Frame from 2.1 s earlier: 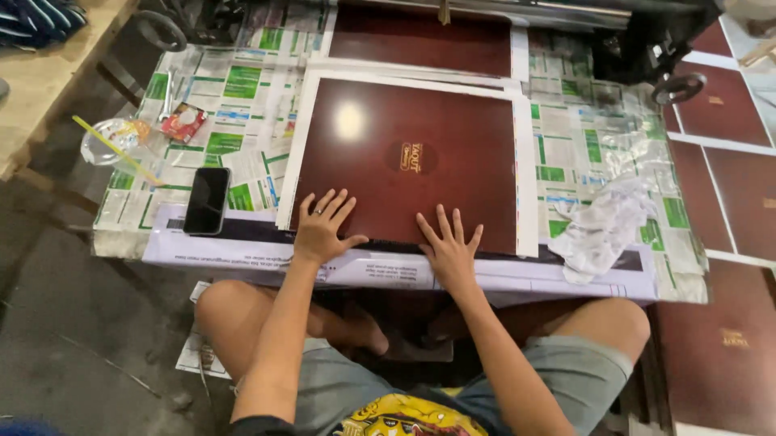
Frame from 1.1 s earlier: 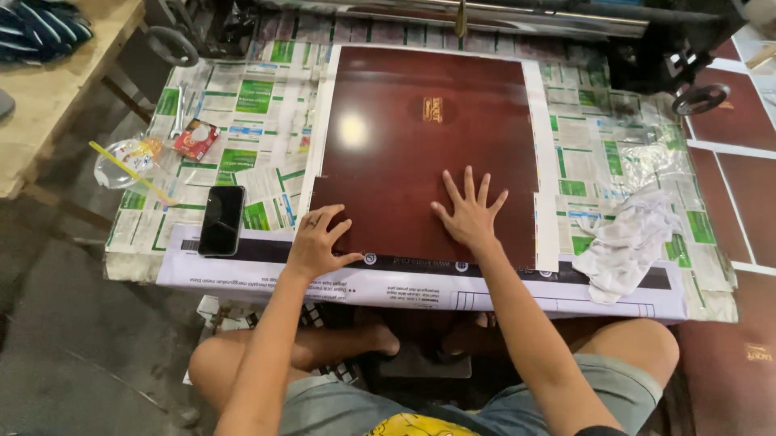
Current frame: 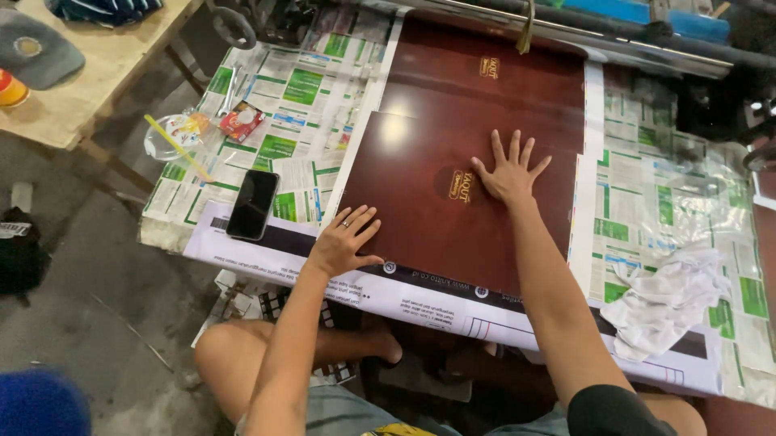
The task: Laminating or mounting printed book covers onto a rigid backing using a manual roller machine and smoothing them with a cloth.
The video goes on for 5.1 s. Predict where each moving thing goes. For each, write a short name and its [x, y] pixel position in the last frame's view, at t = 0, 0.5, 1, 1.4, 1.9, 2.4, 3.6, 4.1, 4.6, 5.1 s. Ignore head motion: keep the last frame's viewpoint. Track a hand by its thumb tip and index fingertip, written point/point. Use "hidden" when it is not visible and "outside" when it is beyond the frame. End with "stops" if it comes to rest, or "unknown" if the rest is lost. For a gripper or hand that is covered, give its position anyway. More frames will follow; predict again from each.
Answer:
maroon printed cover sheet: [460, 187] [460, 186] [465, 186] [472, 147] [487, 96] [488, 67] [494, 55] hidden hidden hidden
maroon printed cover sheet: hidden hidden [439, 218] [439, 218] [439, 218] [439, 218] [465, 169] [476, 125] [489, 82] [496, 60]
left hand: [381, 260]/[376, 221] [380, 260]/[377, 224] [414, 304]/[415, 274] [426, 275]/[434, 234] [430, 285]/[436, 229] [427, 279]/[435, 223] [432, 294]/[433, 262] [409, 280]/[417, 223] [411, 277]/[417, 223] [412, 272]/[414, 222]
right hand: [469, 161]/[492, 130] [454, 280]/[464, 243] [466, 256]/[473, 239] [453, 240]/[469, 211] [469, 180]/[486, 151] [470, 155]/[489, 126] [461, 259]/[466, 232] [458, 229]/[477, 195] [467, 177]/[488, 149] [466, 169]/[490, 139]

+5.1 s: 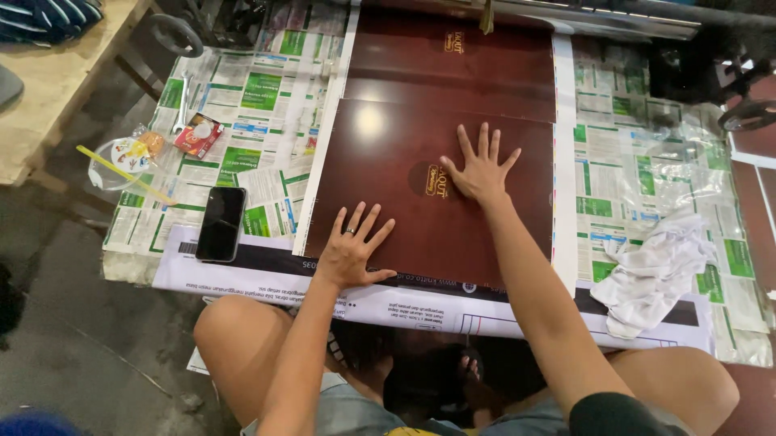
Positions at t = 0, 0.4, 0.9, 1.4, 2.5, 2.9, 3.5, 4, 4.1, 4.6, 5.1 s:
white cloth: [655, 275] [655, 275] [655, 275] [655, 275] [655, 275] [646, 259] [340, 147] [425, 151] [361, 174] [640, 257] [652, 289]
maroon printed cover sheet: [436, 180] [441, 180] [442, 145] [453, 93] [453, 55] [453, 55] hidden hidden hidden hidden hidden
left hand: [396, 273]/[392, 221] [397, 265]/[391, 223] [393, 269]/[392, 240] [395, 271]/[396, 236] [395, 270]/[394, 237] [393, 271]/[393, 237] [388, 267]/[390, 235] [392, 266]/[394, 235] [391, 267]/[393, 244] stops
right hand: [441, 160]/[462, 127] [438, 281]/[429, 236] [437, 253]/[451, 216] [443, 190]/[460, 154] [488, 170]/[502, 134] [665, 222]/[680, 207] [301, 179]/[285, 155] [386, 169]/[382, 156] [331, 199]/[321, 169] [575, 228]/[599, 202] [444, 262]/[432, 236]

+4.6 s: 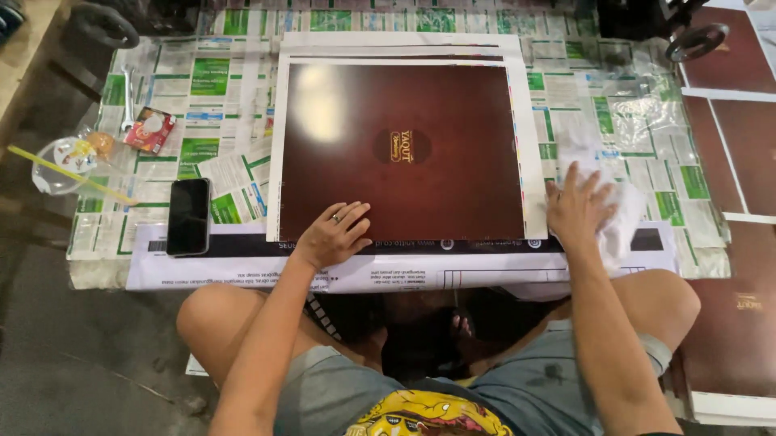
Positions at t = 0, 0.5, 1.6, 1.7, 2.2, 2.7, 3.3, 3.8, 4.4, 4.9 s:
white cloth: [600, 206] [622, 233] stops
maroon printed cover sheet: [401, 148] [393, 144] [381, 40] [379, 31] [377, 12] [377, 12] hidden hidden hidden hidden
maroon printed cover sheet: hidden hidden [392, 153] [392, 153] [392, 153] [387, 134] [390, 83] [389, 46] [385, 15] [393, 19]
maroon printed cover sheet: hidden hidden hidden hidden hidden [363, 211] [363, 211] [363, 211] [363, 211] [394, 176]
left hand: [369, 240]/[363, 223] [370, 234]/[366, 218] [386, 245]/[383, 225] [386, 246]/[383, 225] [383, 243]/[382, 221] [390, 253]/[392, 233] [382, 254]/[380, 223] [378, 245]/[382, 229] [372, 238]/[377, 221] [363, 235]/[372, 225]
right hand: [539, 187]/[559, 158] [419, 233]/[404, 208] [386, 144]/[399, 108] [384, 133]/[398, 97] [382, 195]/[391, 154] [409, 206]/[401, 185] [395, 197]/[406, 157] [396, 151]/[408, 115] [387, 145]/[404, 107] [408, 251]/[397, 212]

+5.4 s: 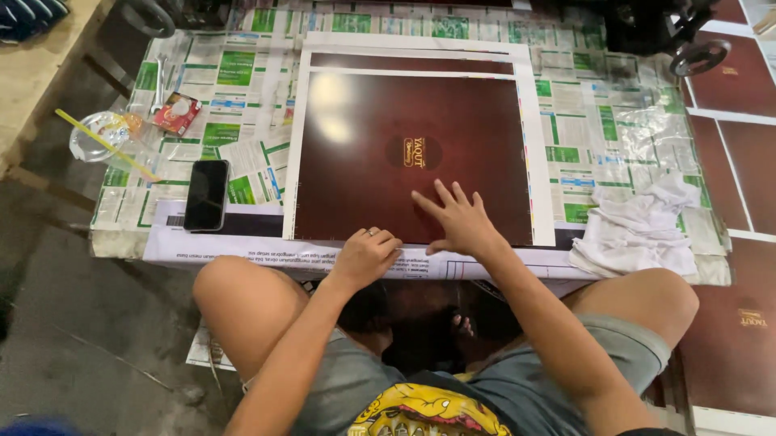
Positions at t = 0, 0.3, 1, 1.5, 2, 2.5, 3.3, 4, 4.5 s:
maroon printed cover sheet: [413, 153] [402, 146] [402, 99] [404, 42] [407, 14] [419, 29] hidden hidden hidden
maroon printed cover sheet: [412, 63] [412, 63] [412, 63] [412, 63] [412, 63] [415, 144] [415, 115] [415, 59] [417, 35]
left hand: [399, 252]/[399, 245] [411, 262]/[410, 258] [397, 242]/[412, 229] [390, 241]/[409, 222] [401, 240]/[411, 220] [393, 234]/[409, 217] [390, 240]/[389, 217] [369, 231]/[367, 194] [365, 227]/[361, 189]
right hand: [429, 255]/[412, 192] [437, 255]/[418, 207] [414, 209]/[423, 174] [407, 140]/[421, 106] [405, 121]/[425, 84] [431, 243]/[424, 211] [443, 209]/[439, 184] [422, 151]/[435, 118] [419, 114]/[434, 82]

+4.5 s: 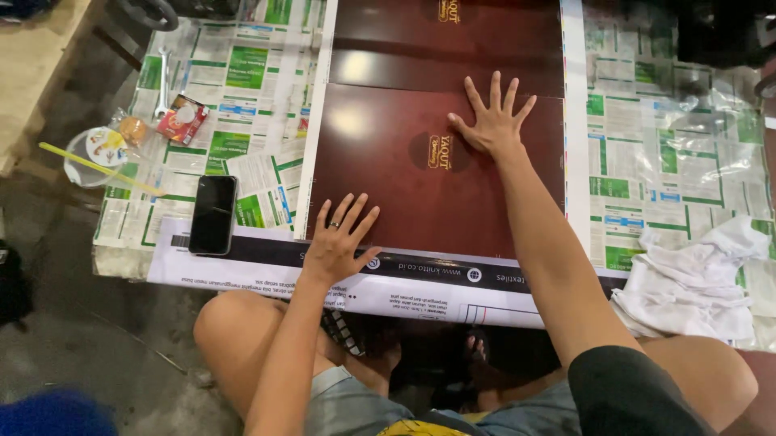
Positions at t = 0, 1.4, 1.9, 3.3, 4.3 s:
maroon printed cover sheet: [439, 153] [440, 128] [442, 69] [438, 7] hidden
maroon printed cover sheet: hidden [428, 235] [428, 235] [433, 150] [435, 109]
left hand: [379, 249]/[376, 209] [382, 253]/[392, 228] [380, 245]/[379, 214] [379, 243]/[381, 215] [381, 253]/[385, 222]
right hand: [447, 118]/[467, 79] [433, 247]/[451, 202] [435, 182]/[453, 140] [439, 247]/[430, 208] [434, 213]/[447, 171]

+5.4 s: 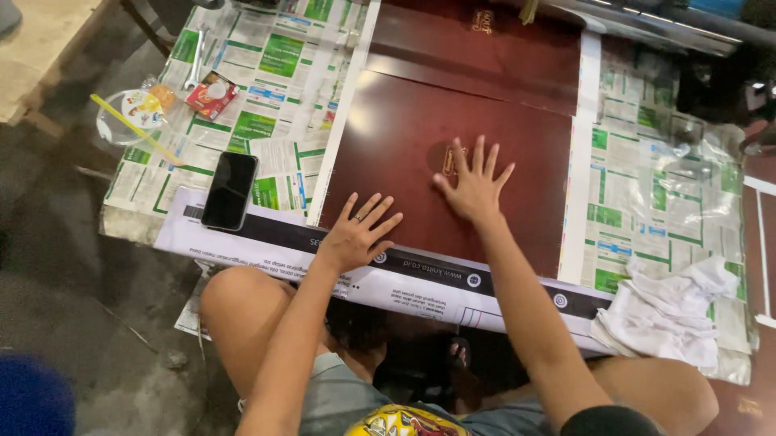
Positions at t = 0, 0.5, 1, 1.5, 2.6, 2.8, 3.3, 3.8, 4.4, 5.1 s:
maroon printed cover sheet: [452, 161] [460, 158] [461, 146] [474, 94] [506, 26] [506, 26] [506, 26] hidden hidden hidden
maroon printed cover sheet: hidden [435, 241] [435, 241] [435, 241] [435, 241] [466, 156] [471, 140] [485, 84] [486, 43] [494, 29]
right hand: [434, 177]/[458, 140] [472, 238]/[453, 214] [439, 247]/[459, 213] [449, 179]/[470, 147] [433, 249]/[448, 207] [450, 235]/[449, 203] [439, 239]/[456, 207] [453, 183]/[476, 149] [456, 138]/[479, 106] [432, 261]/[441, 214]

